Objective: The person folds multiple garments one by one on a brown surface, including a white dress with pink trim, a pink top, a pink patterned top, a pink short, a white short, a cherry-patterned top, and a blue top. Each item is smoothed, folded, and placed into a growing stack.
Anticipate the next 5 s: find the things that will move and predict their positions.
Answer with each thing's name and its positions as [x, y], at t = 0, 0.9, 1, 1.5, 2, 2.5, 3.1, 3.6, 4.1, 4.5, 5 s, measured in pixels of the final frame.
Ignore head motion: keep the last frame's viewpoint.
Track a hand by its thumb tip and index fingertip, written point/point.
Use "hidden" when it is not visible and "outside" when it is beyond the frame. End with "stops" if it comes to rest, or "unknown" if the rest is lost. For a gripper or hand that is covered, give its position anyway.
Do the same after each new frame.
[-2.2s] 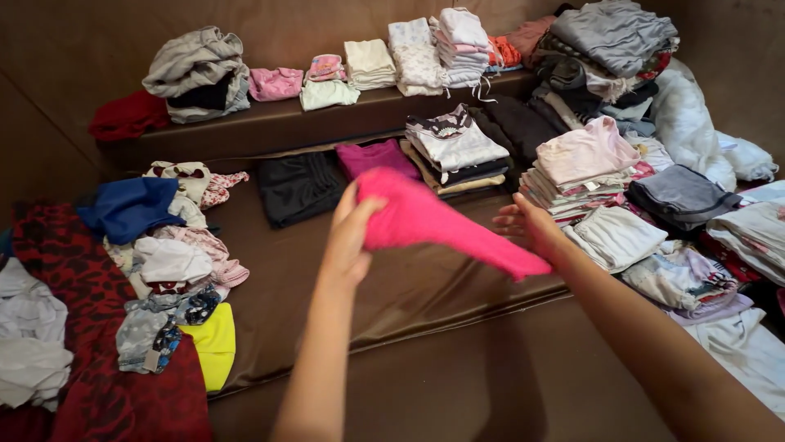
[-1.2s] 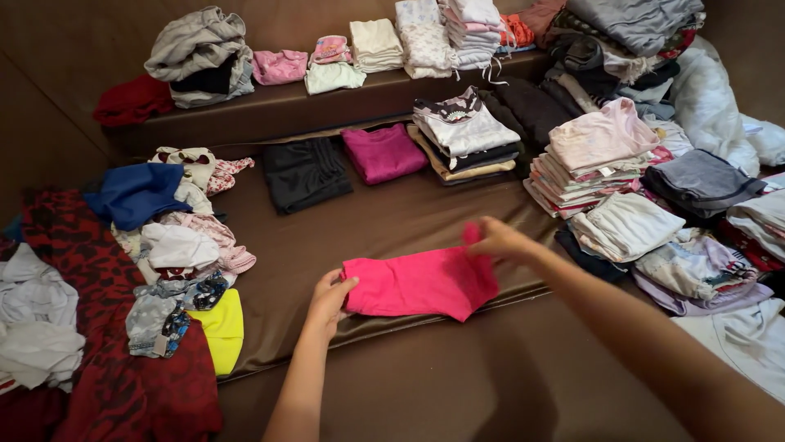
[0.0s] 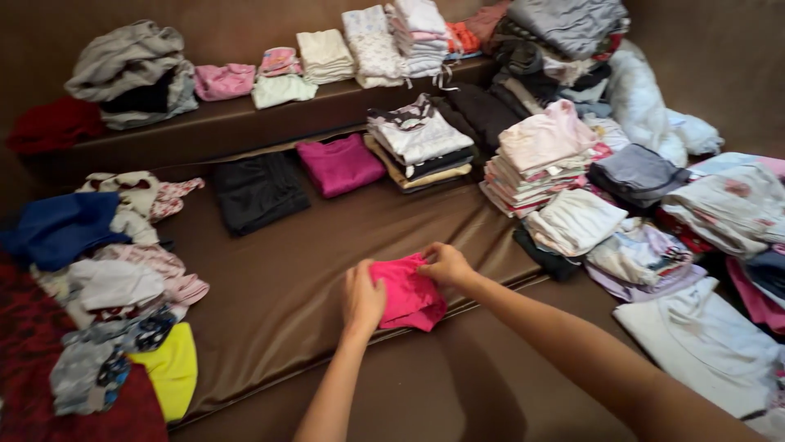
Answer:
bright pink shorts: [407, 293] [446, 256] [466, 257] [523, 289] [648, 142] [621, 168] stops
small white underpants: [116, 284] [116, 284] [116, 284] [116, 284] [116, 284] [116, 284] [116, 284] [116, 284] [122, 236] [201, 216] [268, 234]
left hand: [382, 280]/[371, 263] [441, 253]/[450, 243] [434, 251]/[458, 245] [524, 274]/[526, 263] [561, 211]/[553, 206] [548, 223]/[544, 211] [305, 300]/[307, 282] [65, 331]/[73, 332] [119, 272]/[81, 245] [164, 214]/[179, 168] [261, 186]/[259, 179]
right hand: [420, 270]/[426, 258] [475, 237]/[463, 239] [489, 234]/[480, 235] [537, 263]/[525, 263] [678, 148]/[676, 144] [668, 156]/[711, 150] [328, 242]/[305, 227] [170, 288]/[163, 262] [161, 199]/[150, 208] [210, 150]/[208, 184] [268, 221]/[253, 168]

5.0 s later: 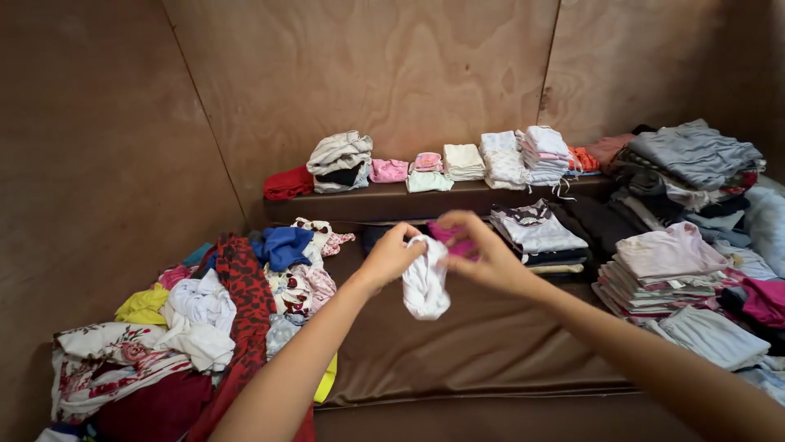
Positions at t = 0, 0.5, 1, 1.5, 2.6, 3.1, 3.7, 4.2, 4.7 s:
small white underpants: [426, 279] [427, 297] [445, 290] [450, 303] [459, 274] [449, 235] [396, 213] [387, 213] [394, 227]
left hand: [424, 246]/[421, 241] [419, 259]/[422, 260] [421, 272]/[437, 260] [438, 281]/[441, 269] [430, 253]/[431, 261] [429, 231]/[426, 214] [380, 200]/[389, 202] [374, 206]/[379, 214] [381, 214]/[379, 219]
right hand: [442, 266]/[439, 231] [457, 317]/[434, 304] [470, 276]/[473, 276] [458, 290]/[451, 287] [473, 264]/[472, 257] [461, 224]/[460, 222] [407, 203]/[408, 206] [406, 199]/[408, 193] [417, 211]/[417, 186]

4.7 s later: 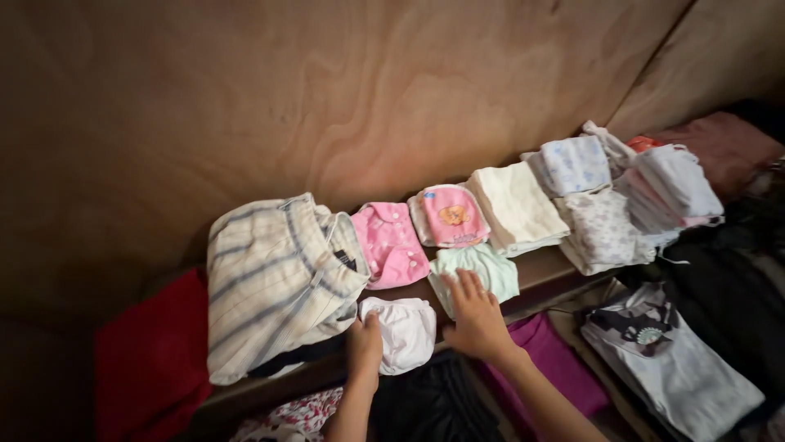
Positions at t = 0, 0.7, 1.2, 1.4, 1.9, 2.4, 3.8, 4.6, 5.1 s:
small white underpants: [401, 334] [420, 334] [535, 340] [553, 312] [587, 272] [558, 287] [424, 365] [413, 299] [421, 306]
pale mint green shorts: [476, 275] [485, 268] [547, 228] [547, 222] [605, 192] [570, 153] [617, 148] stops
pink diaper cover with snaps: [389, 244] [389, 244] [389, 244] [389, 244] [389, 244] [389, 244] [367, 206] [389, 232] [389, 232]
left hand: [370, 309]/[363, 303] [389, 310]/[398, 315] [545, 312]/[498, 266] [519, 261]/[517, 267] [555, 226]/[559, 228] [524, 244]/[526, 245] [403, 330]/[396, 319] [396, 300]/[360, 276] [380, 424]/[358, 400]
right hand: [451, 324]/[443, 267] [487, 276]/[483, 261] [541, 248]/[529, 231] [562, 245]/[544, 225] [595, 185]/[578, 189] [570, 159]/[589, 137] [382, 235]/[368, 215] [444, 301]/[426, 285] [428, 361]/[409, 353]

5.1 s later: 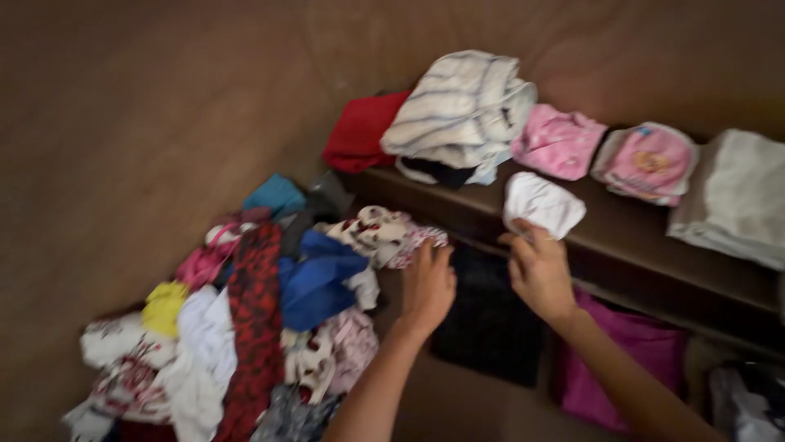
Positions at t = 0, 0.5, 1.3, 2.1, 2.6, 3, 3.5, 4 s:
cream cherry-patterned garment: [372, 233] [355, 229] outside outside hidden outside outside outside
left hand: [451, 273]/[448, 247] [329, 389]/[324, 325] [333, 361]/[334, 307] outside outside outside outside outside
right hand: [514, 258]/[503, 240] [374, 245]/[376, 237] [363, 405]/[381, 384] unknown

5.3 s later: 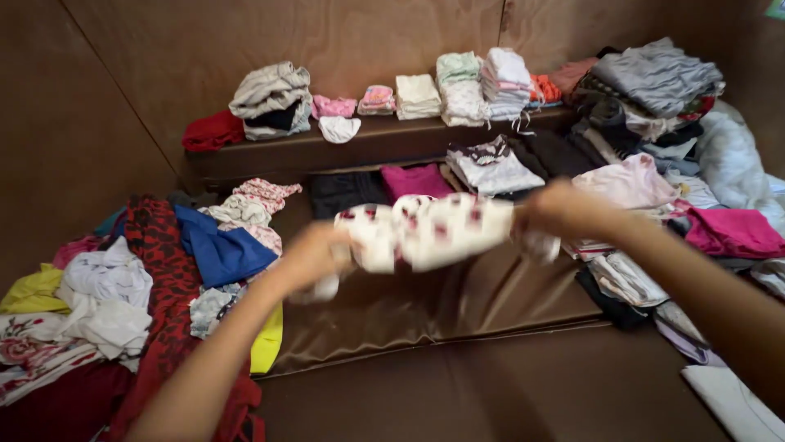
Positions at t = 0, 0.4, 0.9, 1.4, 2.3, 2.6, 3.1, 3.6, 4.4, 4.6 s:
cream cherry-patterned garment: [429, 231] [423, 333] [418, 336] [454, 342] [457, 330] [432, 298] [467, 247] [443, 274] [442, 305] [438, 310]
left hand: [355, 261]/[367, 245] [348, 312]/[360, 306] [343, 297]/[342, 280] [362, 357]/[380, 348] [396, 310]/[401, 305] [355, 234]/[358, 234] [362, 177]/[360, 180] [350, 205]/[343, 185] [366, 357]/[377, 350] [362, 378]/[373, 364]
right hand: [530, 227]/[514, 230] [475, 290]/[474, 292] [454, 248]/[451, 224] [546, 279]/[544, 274] [500, 283]/[489, 278] [495, 219]/[500, 217] [611, 175]/[598, 159] [505, 173]/[518, 144] [563, 375]/[528, 367] [579, 379]/[545, 376]

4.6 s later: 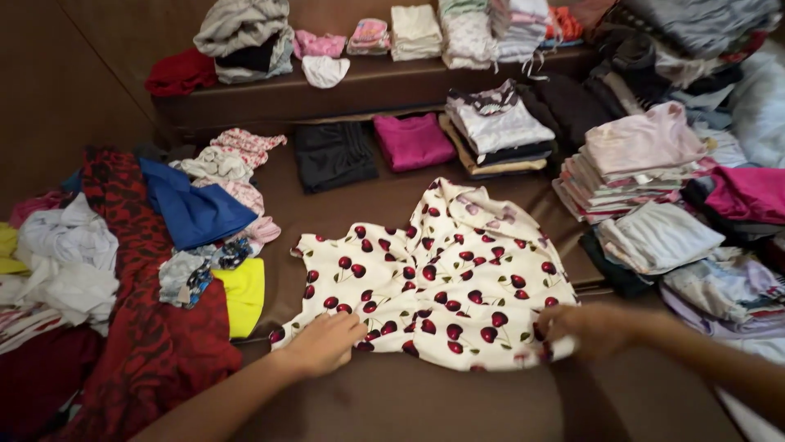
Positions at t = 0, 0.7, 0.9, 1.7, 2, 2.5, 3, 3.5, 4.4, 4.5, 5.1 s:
cream cherry-patterned garment: [429, 282] [436, 266] [434, 262] [427, 260] [434, 253] [437, 266] [432, 277] [435, 274] [436, 272] [435, 273] [428, 281]
left hand: [348, 353]/[359, 338] [345, 283]/[341, 278] [348, 276]/[336, 262] [358, 252]/[355, 240] [356, 242]/[352, 233] [350, 307]/[364, 299] [318, 300]/[327, 291] [343, 299]/[337, 279] [363, 323]/[365, 299] [371, 321]/[363, 299] [433, 328]/[444, 301]
right hand: [576, 354]/[540, 351] [532, 239]/[532, 226] [521, 222]/[528, 205] [492, 159]/[490, 153] [508, 160]/[505, 147] [562, 262]/[552, 250] [498, 273]/[482, 260] [476, 282]/[476, 261] [438, 299]/[435, 280] [442, 290]/[442, 282] [527, 274]/[555, 269]

